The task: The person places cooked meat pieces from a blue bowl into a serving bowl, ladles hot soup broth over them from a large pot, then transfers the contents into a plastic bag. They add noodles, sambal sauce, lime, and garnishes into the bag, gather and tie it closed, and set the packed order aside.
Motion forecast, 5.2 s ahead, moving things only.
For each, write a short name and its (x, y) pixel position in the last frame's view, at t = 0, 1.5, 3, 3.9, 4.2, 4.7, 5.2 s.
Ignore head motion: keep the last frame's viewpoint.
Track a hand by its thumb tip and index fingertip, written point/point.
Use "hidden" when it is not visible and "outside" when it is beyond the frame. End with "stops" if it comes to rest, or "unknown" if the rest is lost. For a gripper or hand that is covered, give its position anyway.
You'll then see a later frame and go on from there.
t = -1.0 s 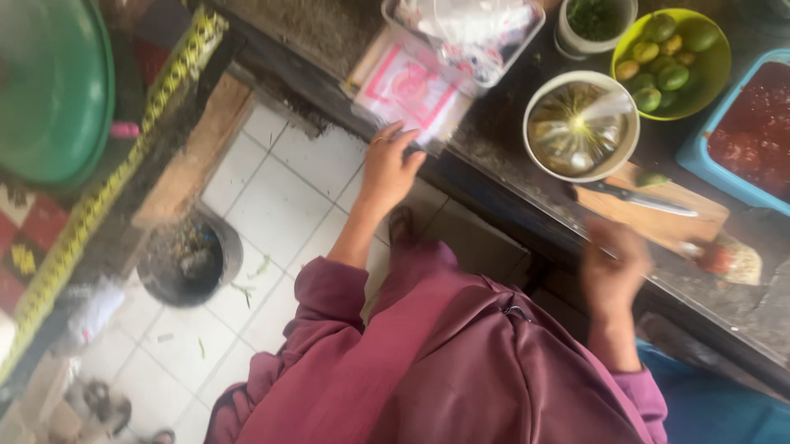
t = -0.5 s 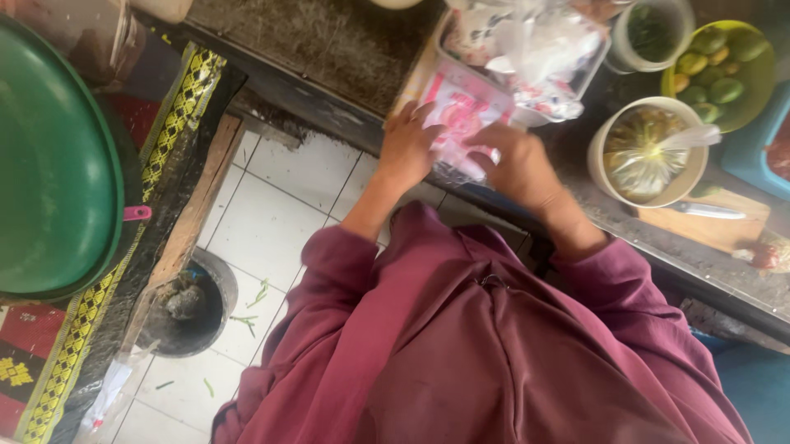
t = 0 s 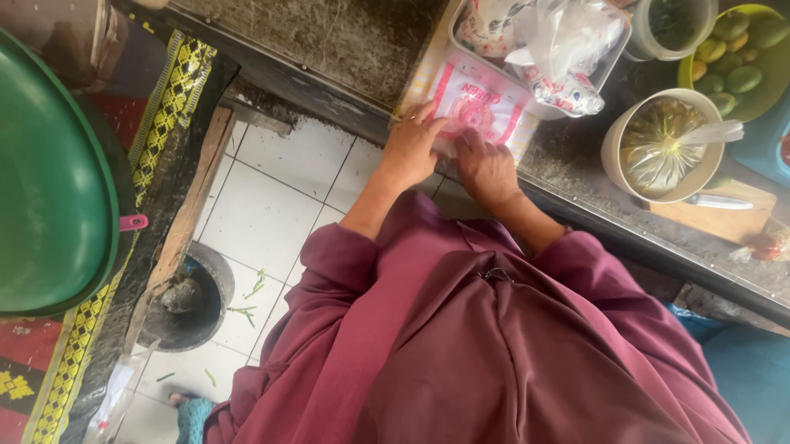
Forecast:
clear plastic carrier bag: hidden (473, 154) (568, 175) (492, 166) (515, 215) (536, 233) (532, 197)
tied plastic bag of soup: (664, 146) (664, 146) (664, 146) (664, 146) (664, 146) (644, 144) (724, 129)
left hand: (435, 155)/(446, 121) (459, 155)/(460, 147) (497, 144)/(499, 130) (446, 111)/(459, 115) (478, 219)/(492, 192) (504, 224)/(506, 207) (508, 177)/(534, 164)
right hand: (460, 158)/(461, 144) (475, 157)/(475, 140) (676, 188)/(698, 170) (532, 218)/(526, 203) (553, 208)/(559, 199) (641, 136)/(659, 116) (733, 130)/(727, 105)

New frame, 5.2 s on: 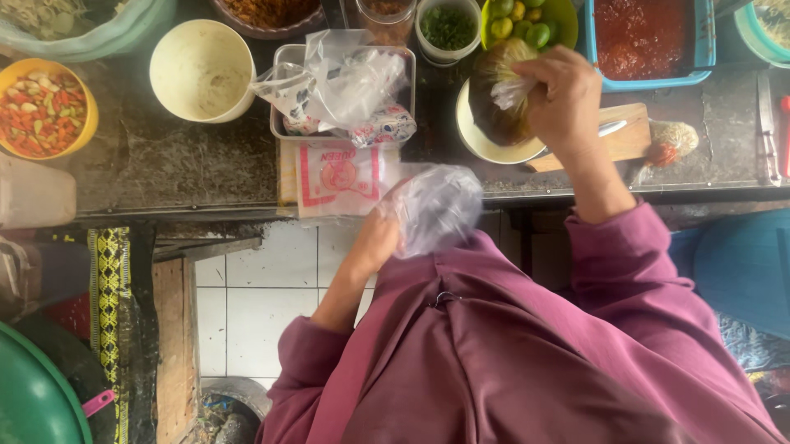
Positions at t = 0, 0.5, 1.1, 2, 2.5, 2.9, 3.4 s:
clear plastic carrier bag: (432, 210) (454, 186) (438, 179) (433, 179) (455, 179) (437, 186) (473, 173)
tied plastic bag of soup: (506, 92) (422, 164) (449, 179) (443, 175) (464, 173) (464, 176) (462, 180)
small noodle and sambal packets: (670, 143) (670, 143) (670, 143) (670, 143) (685, 143) (446, 161) hidden
left hand: (401, 204)/(419, 182) (381, 158)/(426, 146) (384, 154)/(395, 173) (388, 156)/(389, 127) (431, 173)/(431, 145) (439, 181)/(441, 156) (441, 161)/(446, 152)
right hand: (541, 79)/(518, 66) (476, 148)/(461, 144) (551, 119)/(540, 110) (607, 139)/(591, 126) (663, 151)/(662, 134) (451, 163)/(438, 148) (539, 201)/(524, 180)

